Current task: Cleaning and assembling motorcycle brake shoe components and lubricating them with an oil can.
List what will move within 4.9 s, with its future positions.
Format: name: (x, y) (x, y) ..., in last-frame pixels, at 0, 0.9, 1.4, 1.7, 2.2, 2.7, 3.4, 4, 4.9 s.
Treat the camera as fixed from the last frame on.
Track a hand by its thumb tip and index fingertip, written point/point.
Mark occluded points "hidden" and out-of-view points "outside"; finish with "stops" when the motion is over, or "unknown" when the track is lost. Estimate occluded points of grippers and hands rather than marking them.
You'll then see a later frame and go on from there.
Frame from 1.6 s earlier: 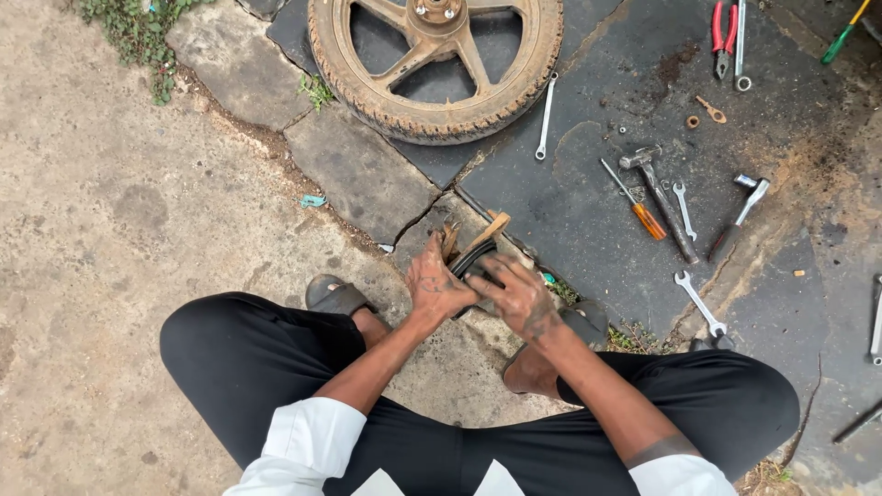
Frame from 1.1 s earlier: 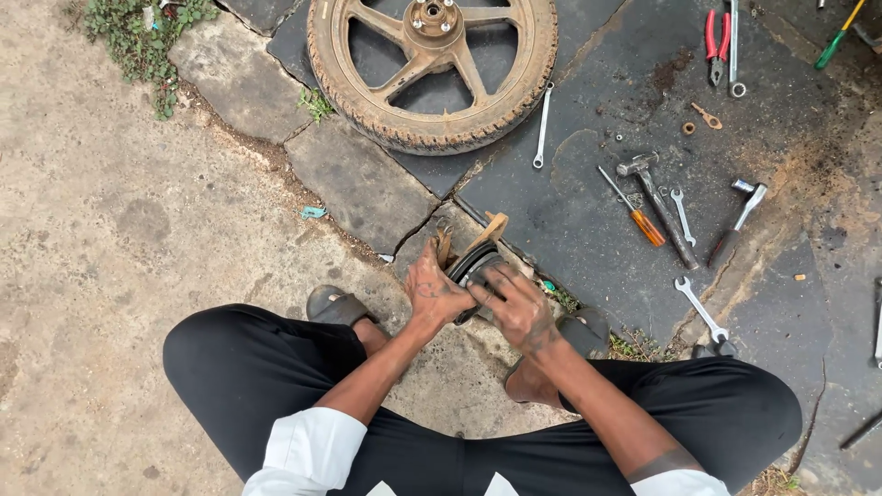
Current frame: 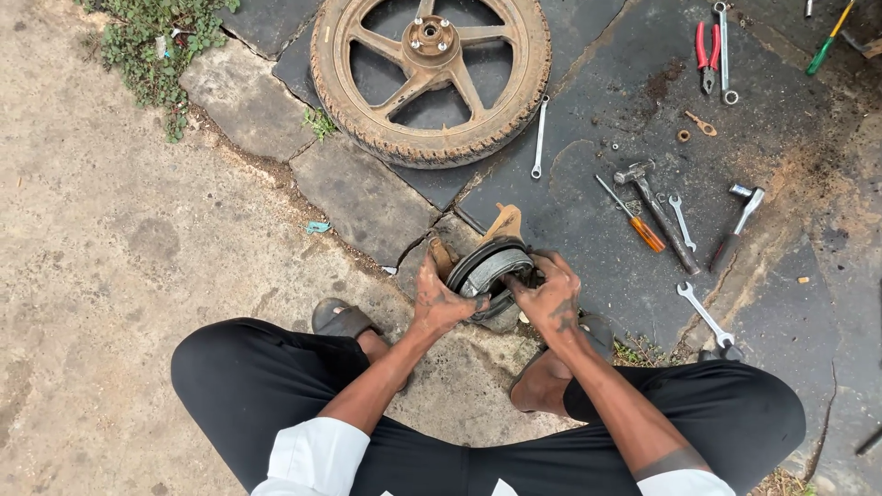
round brake shoe assembly: (489, 271) (486, 281) (474, 287) (472, 291) (473, 291) (475, 290) (471, 295) (467, 289) (467, 282)
small dark sandpaper piece: hidden hidden (499, 272) (498, 274) (489, 288) (488, 294) (508, 287) (484, 292) (483, 281)
left hand: (489, 301)/(425, 252) (489, 300)/(462, 259) (468, 305)/(451, 277) (466, 305)/(451, 275) (472, 313)/(455, 281) (471, 309)/(454, 272) (464, 302)/(448, 275) (461, 304)/(443, 274) (470, 297)/(451, 274)
right hand: (508, 280)/(529, 257) (508, 288)/(516, 263) (506, 288)/(485, 277) (507, 297)/(478, 278) (509, 304)/(477, 291) (505, 307)/(475, 290) (513, 311)/(487, 286) (505, 304)/(477, 290) (503, 299)/(480, 288)

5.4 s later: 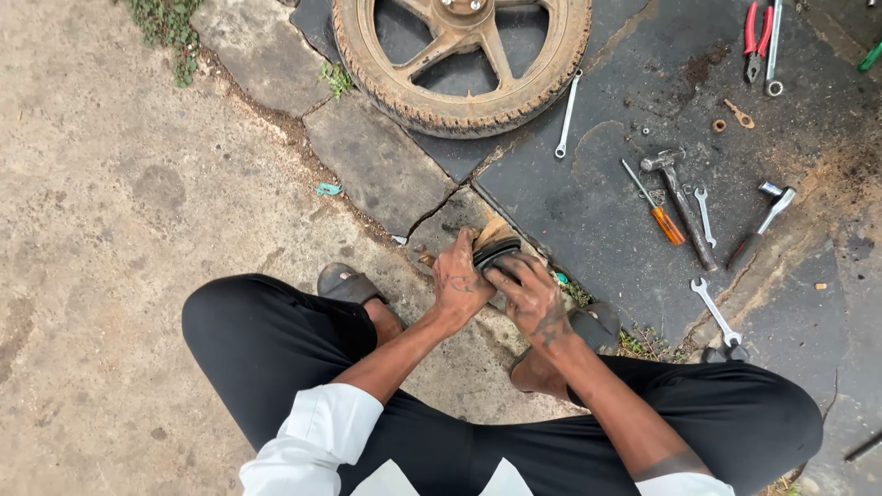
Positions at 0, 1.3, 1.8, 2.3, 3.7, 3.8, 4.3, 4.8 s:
round brake shoe assembly: (495, 256) (491, 253) (494, 252) (488, 254) (528, 263) (521, 264) (511, 267) (500, 260)
small dark sandpaper piece: (502, 262) (506, 255) (513, 251) (506, 255) (567, 234) (557, 236) (549, 237) (557, 240)
left hand: (493, 270)/(477, 242) (480, 269)/(471, 243) (493, 261)/(482, 234) (479, 266)/(466, 230) (518, 281)/(501, 200) (518, 295)/(523, 245) (502, 293)/(489, 251) (493, 284)/(483, 248)
right hand: (522, 274)/(498, 261) (524, 279)/(500, 258) (530, 270)/(505, 254) (533, 287)/(506, 256) (544, 267)/(564, 232) (532, 275)/(550, 234) (518, 285)/(540, 229) (551, 244)/(554, 229)

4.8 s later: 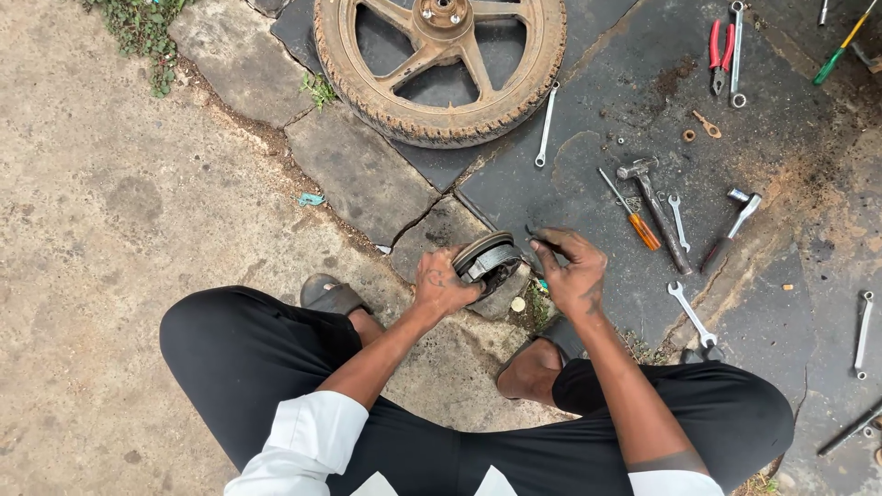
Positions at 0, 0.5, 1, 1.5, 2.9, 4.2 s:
small dark sandpaper piece: (542, 241) (516, 253) (496, 251) (489, 261) (498, 248) (580, 216)
left hand: (480, 286)/(469, 251) (476, 285)/(470, 251) (478, 278)/(472, 257) (475, 280)/(469, 251) (482, 278)/(471, 248) (486, 275)/(468, 208)
right hand: (536, 245)/(538, 230) (519, 270)/(498, 254) (510, 281)/(490, 256) (504, 290)/(476, 274) (512, 277)/(490, 255) (590, 229)/(583, 209)

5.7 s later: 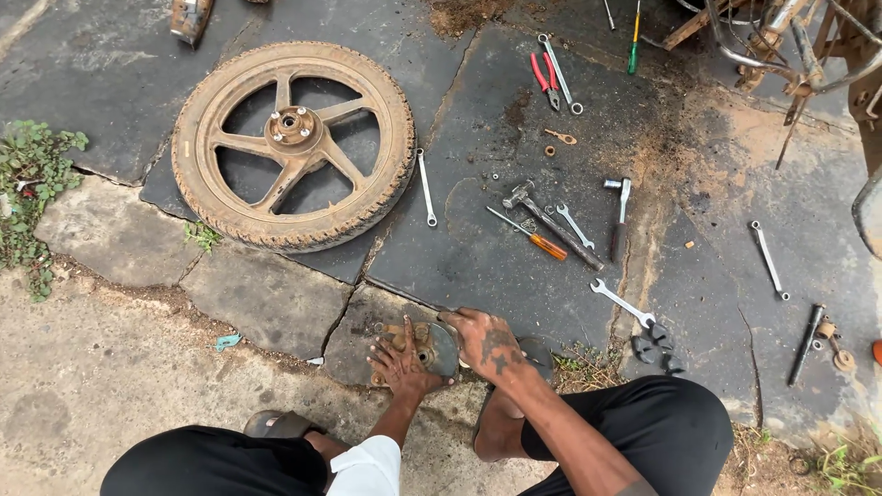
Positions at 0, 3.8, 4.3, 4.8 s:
round brake shoe assembly: (426, 353) (414, 308) (373, 295) (378, 363)
orange oil can: hidden hidden (467, 332) (380, 386)
left hand: (451, 384)/(404, 320) (419, 298)/(415, 303) (327, 269)/(389, 239) (420, 404)/(313, 335)

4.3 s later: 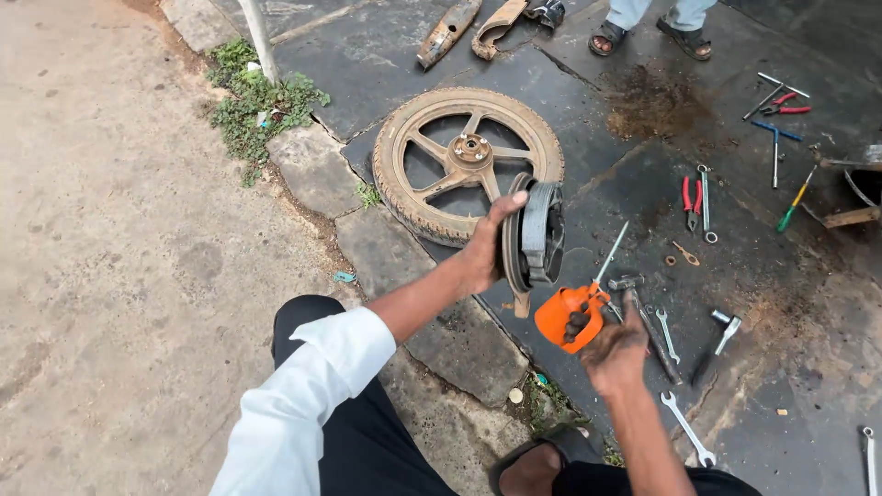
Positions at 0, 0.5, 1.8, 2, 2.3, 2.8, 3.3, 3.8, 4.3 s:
round brake shoe assembly: (531, 236) (504, 289) (503, 331) (525, 342) (506, 347) (442, 299) (437, 286) (448, 295) (455, 300)
orange oil can: (571, 317) (482, 320) (525, 301) (551, 318) (544, 329) (572, 330) (563, 354) (573, 353) (576, 348)
left hand: (524, 192)/(555, 210) (515, 336)/(473, 245) (473, 288)/(510, 310) (504, 317)/(534, 336) (482, 299)/(508, 320) (430, 266)/(449, 280) (423, 249)/(438, 266) (436, 253)/(456, 276) (438, 252)/(452, 280)
right hand: (632, 295)/(576, 296) (577, 301)/(495, 313) (538, 348)/(525, 317) (539, 351)/(532, 323) (557, 325)/(546, 332) (614, 315)/(610, 341) (598, 344)/(605, 372) (605, 346)/(612, 375) (611, 343)/(614, 368)

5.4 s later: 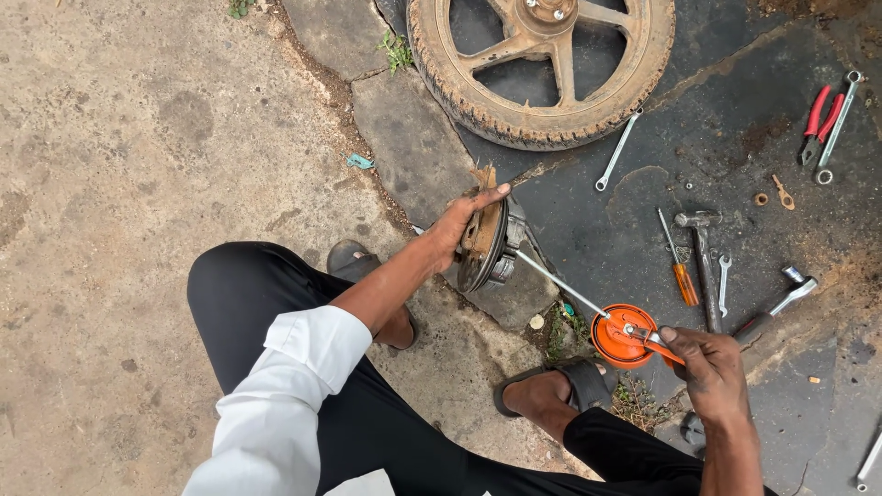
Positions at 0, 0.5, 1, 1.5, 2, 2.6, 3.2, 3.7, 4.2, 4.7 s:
round brake shoe assembly: (489, 242) (488, 243) (489, 241) (494, 240) (507, 242) (563, 271) (573, 274) (562, 278) (566, 244) (457, 208)
orange oil can: (626, 338) (623, 342) (620, 342) (620, 339) (625, 335) (705, 329) (760, 328) (741, 309) (751, 320) (602, 316)
left hand: (500, 189)/(504, 220) (502, 189)/(504, 214) (498, 187)/(504, 209) (496, 184)/(491, 199) (498, 198)/(508, 218) (575, 298)/(558, 245) (560, 240)/(539, 252) (575, 236)/(545, 253) (505, 190)/(584, 192) (432, 161)/(466, 169)
right hand: (668, 330)/(661, 360) (663, 335)/(660, 363) (665, 337)/(655, 361) (662, 336)/(659, 365) (686, 338)/(666, 346) (830, 372)/(809, 377) outside/(845, 387) (874, 360)/(826, 345) (867, 368)/(837, 354) (655, 330)/(637, 331)

